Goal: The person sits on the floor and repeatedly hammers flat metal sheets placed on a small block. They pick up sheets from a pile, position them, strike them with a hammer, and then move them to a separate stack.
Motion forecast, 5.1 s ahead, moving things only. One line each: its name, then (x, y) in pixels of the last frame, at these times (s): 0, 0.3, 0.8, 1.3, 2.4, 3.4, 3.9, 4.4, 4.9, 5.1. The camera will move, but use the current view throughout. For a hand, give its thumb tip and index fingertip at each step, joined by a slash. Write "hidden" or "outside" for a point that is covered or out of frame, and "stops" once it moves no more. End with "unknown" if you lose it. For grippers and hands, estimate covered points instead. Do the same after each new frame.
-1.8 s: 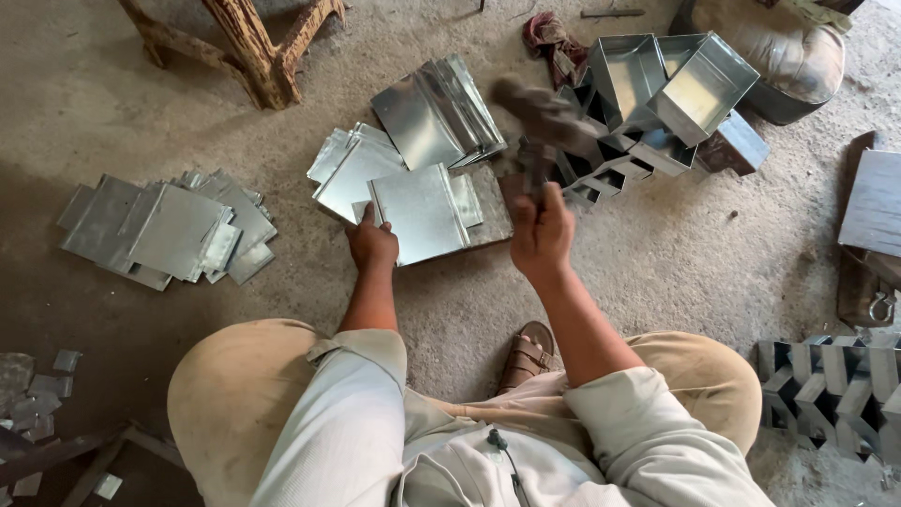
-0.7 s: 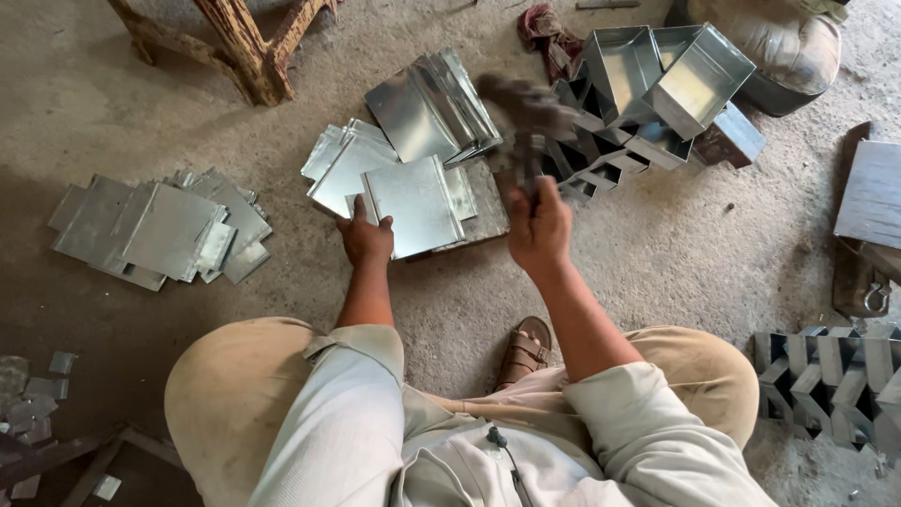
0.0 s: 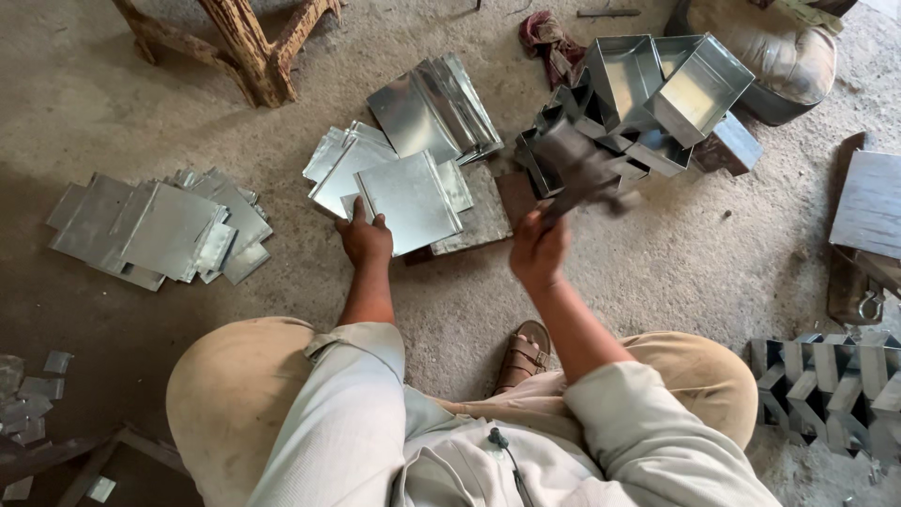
metal hammer: (574, 183) (491, 172) (488, 191) (472, 219) (478, 217) (495, 212) (474, 227) (574, 162) (513, 178) (617, 141)
tabbed metal sheet with folded edges: (408, 203) (407, 198) (408, 203) (414, 205) (408, 205) (403, 201) (398, 197) (410, 196) (410, 203) (421, 216)
left hand: (380, 216)/(358, 198) (379, 213)/(357, 195) (378, 214)/(357, 198) (383, 214)/(365, 198) (381, 217)/(362, 201) (372, 220)/(356, 206) (371, 215)/(354, 202) (362, 209)/(349, 205) (364, 211)/(347, 202) (370, 217)/(357, 207)
right hand: (519, 219)/(523, 212) (499, 216)/(508, 218) (498, 232)/(509, 234) (491, 254)/(501, 249) (500, 251)/(508, 246) (504, 251)/(510, 243) (498, 259)/(507, 254) (552, 200)/(546, 202) (512, 209)/(519, 207) (588, 183)/(573, 177)

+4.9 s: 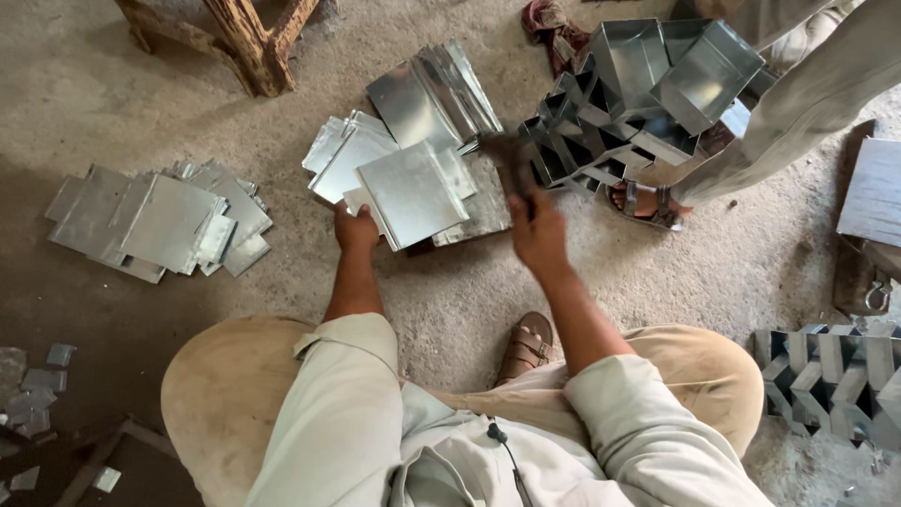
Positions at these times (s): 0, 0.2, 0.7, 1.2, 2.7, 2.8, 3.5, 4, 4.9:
metal hammer: (514, 166) (618, 124) (491, 155) (484, 181) (502, 191) (507, 196) (509, 220) (513, 218) (519, 213)
tabbed metal sheet with folded edges: (411, 194) (423, 207) (424, 218) (425, 221) (425, 231) (418, 222) (444, 178) (437, 190) (421, 194)
left hand: (366, 203)/(348, 194) (372, 209)/(359, 199) (375, 219)/(363, 209) (376, 218)/(364, 208) (377, 220)/(366, 209) (371, 205)/(357, 192) (484, 182)/(472, 151) (489, 200)/(479, 165) (460, 196)/(475, 179)
right hand: (513, 197)/(520, 195) (589, 166)/(574, 161) (495, 180)/(497, 186) (483, 201)/(489, 203) (501, 210)/(512, 214) (504, 216)/(515, 212) (507, 228)/(516, 245) (510, 229)/(522, 240) (518, 227)/(525, 240)

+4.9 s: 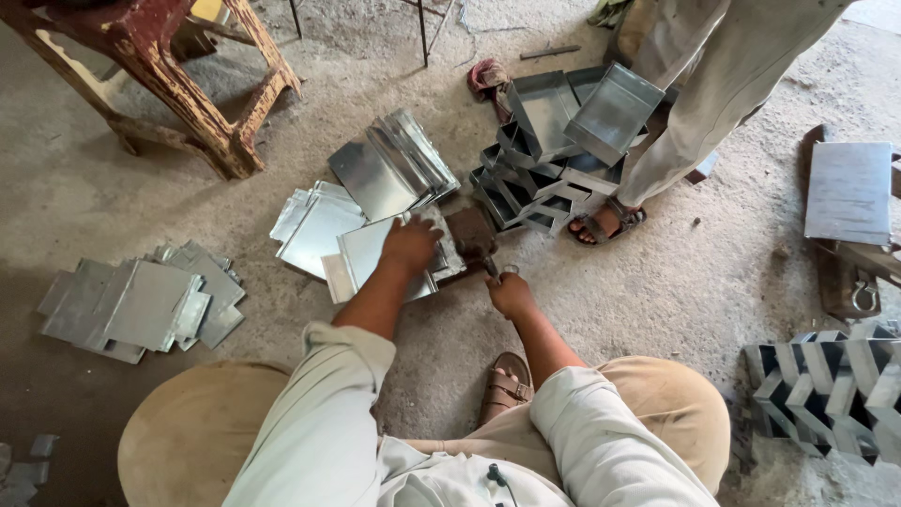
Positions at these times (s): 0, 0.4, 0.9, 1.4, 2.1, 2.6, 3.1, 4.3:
metal hammer: (486, 261) (492, 267) (483, 229) (680, 277) (485, 239) (511, 232) (530, 206) (481, 245)
left hand: (423, 255)/(436, 236) (366, 270)/(344, 271) (364, 274)/(362, 276) (343, 259)/(336, 261) (346, 263)/(335, 265) (347, 264)/(335, 268) stops
right hand: (486, 275)/(497, 285) (487, 278)/(487, 281) (483, 254)/(491, 236) (550, 224)/(566, 220) (460, 273)/(464, 257) (471, 255)/(478, 240) (476, 247)/(481, 235) (460, 276)/(465, 257)

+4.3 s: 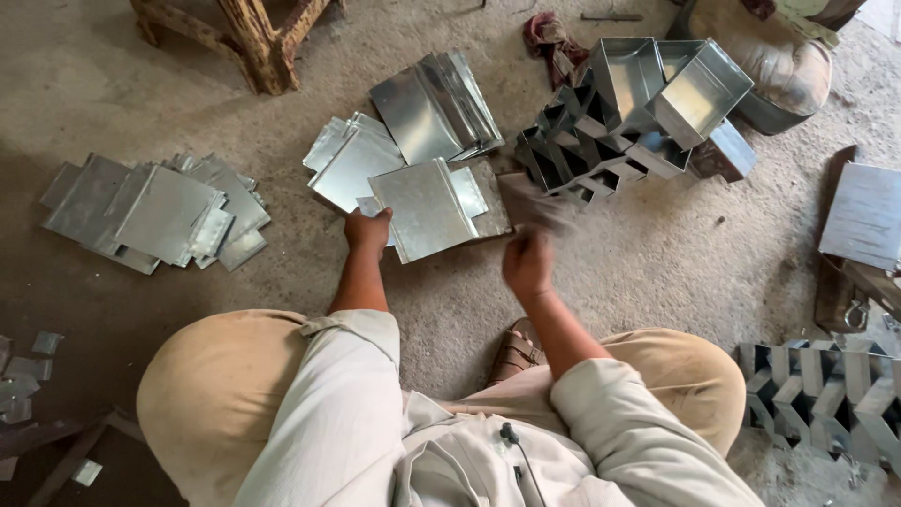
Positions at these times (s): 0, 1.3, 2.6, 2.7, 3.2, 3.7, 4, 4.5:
metal hammer: (535, 215) (484, 195) (575, 130) (641, 179) (606, 126) (520, 150) (526, 198) (608, 202)
tabbed metal sheet with folded edges: (424, 210) (424, 209) (429, 220) (429, 222) stops
right hand: (506, 242)/(515, 224) (489, 237)/(497, 225) (542, 190)/(545, 187) (560, 196)/(566, 194) (559, 184)/(564, 186) (525, 203)/(527, 193) (509, 235)/(513, 214) (540, 202)/(548, 193)

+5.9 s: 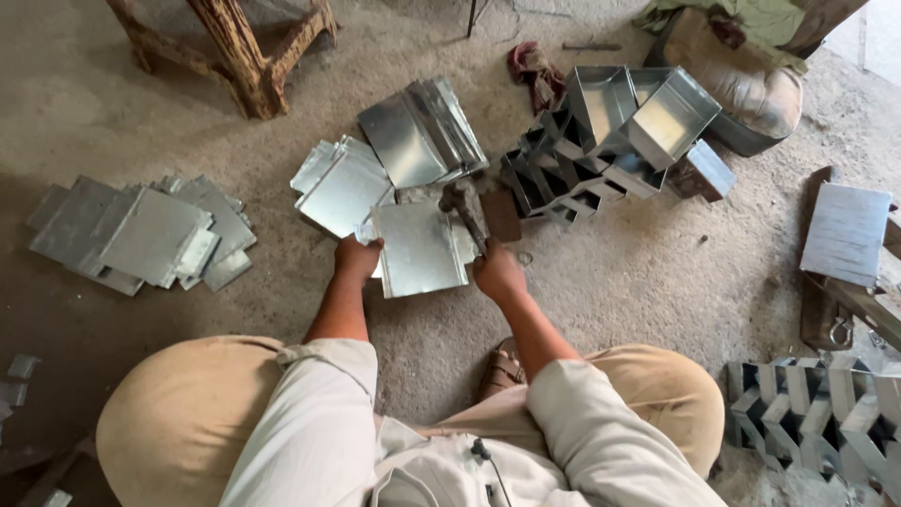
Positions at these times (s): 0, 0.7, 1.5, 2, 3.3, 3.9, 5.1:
metal hammer: (466, 214) (482, 185) (522, 168) (503, 245) (512, 267) (539, 217) (509, 251)
tabbed metal sheet with folded edges: (420, 248) (421, 254) (427, 254) (414, 254) (428, 255) (423, 258) (414, 230)
left hand: (382, 240)/(371, 236) (383, 247)/(370, 241) (389, 244)/(376, 240) (379, 236)/(372, 231) (380, 286)/(405, 254) (409, 265)/(350, 248) (412, 249)/(353, 218)
right hand: (481, 255)/(488, 238) (490, 233)/(496, 215) (504, 223)/(515, 211) (499, 267)/(502, 274) (506, 285)/(512, 288) (528, 255)/(531, 254) (502, 268)/(497, 241)

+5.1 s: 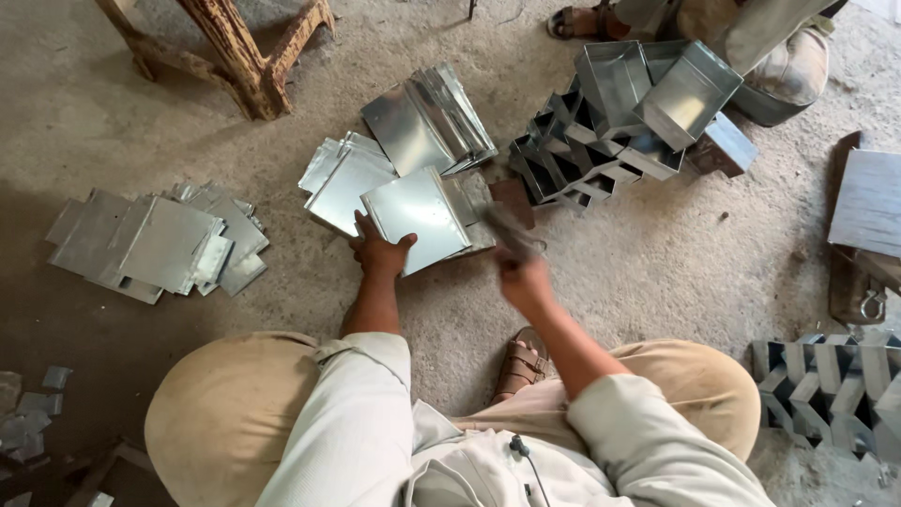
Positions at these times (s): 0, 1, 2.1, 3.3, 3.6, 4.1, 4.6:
metal hammer: (511, 237) (582, 220) (582, 190) (589, 192) (496, 208) (471, 235) (504, 218)
left hand: (414, 240)/(353, 212) (406, 243)/(372, 210) (404, 247)/(376, 215) (408, 245)/(393, 219) (409, 247)/(395, 218) (409, 250)/(396, 222) (408, 253)/(397, 228)
right hand: (505, 254)/(498, 227) (562, 243)/(541, 235) (569, 234)/(548, 242) (569, 227)/(541, 226) (495, 238)/(500, 253) (483, 250)/(492, 258) (493, 241)/(496, 245)

